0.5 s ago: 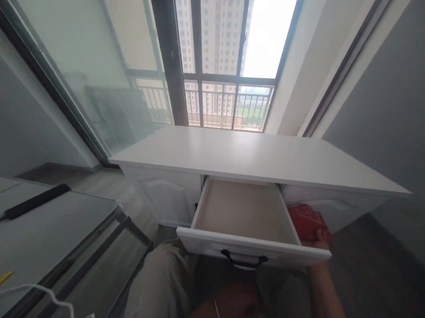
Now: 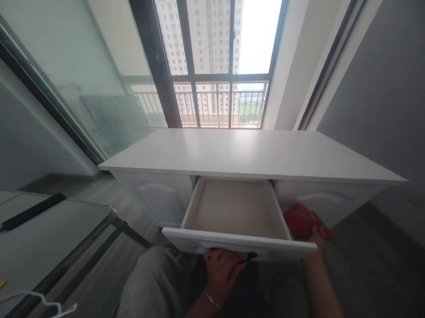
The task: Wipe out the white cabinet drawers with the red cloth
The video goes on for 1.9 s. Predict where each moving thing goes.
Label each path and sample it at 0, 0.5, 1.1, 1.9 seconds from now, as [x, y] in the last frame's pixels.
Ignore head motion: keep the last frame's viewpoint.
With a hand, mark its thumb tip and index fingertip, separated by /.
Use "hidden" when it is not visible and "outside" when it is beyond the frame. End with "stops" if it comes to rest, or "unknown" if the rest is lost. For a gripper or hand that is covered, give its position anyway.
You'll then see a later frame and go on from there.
white drawer with black handle: [236, 239] [235, 195] [234, 190] [234, 190]
white drawer with black handle: hidden [240, 216] [240, 216] [232, 226]
left hand: [243, 263]/[244, 258] [240, 206]/[239, 208] [238, 207]/[237, 202] [238, 251]/[239, 232]

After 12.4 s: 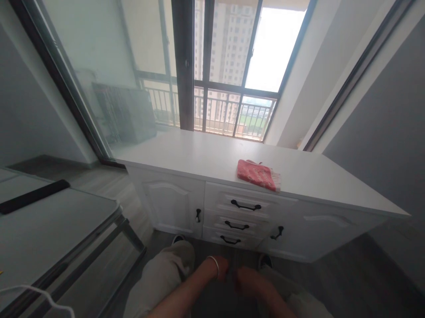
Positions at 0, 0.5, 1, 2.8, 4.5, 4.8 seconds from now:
right hand: [237, 286]/[235, 290] [222, 297]/[219, 290] [227, 290]/[222, 283] [225, 296]/[224, 290] [226, 291]/[224, 286] [227, 291]/[224, 285]

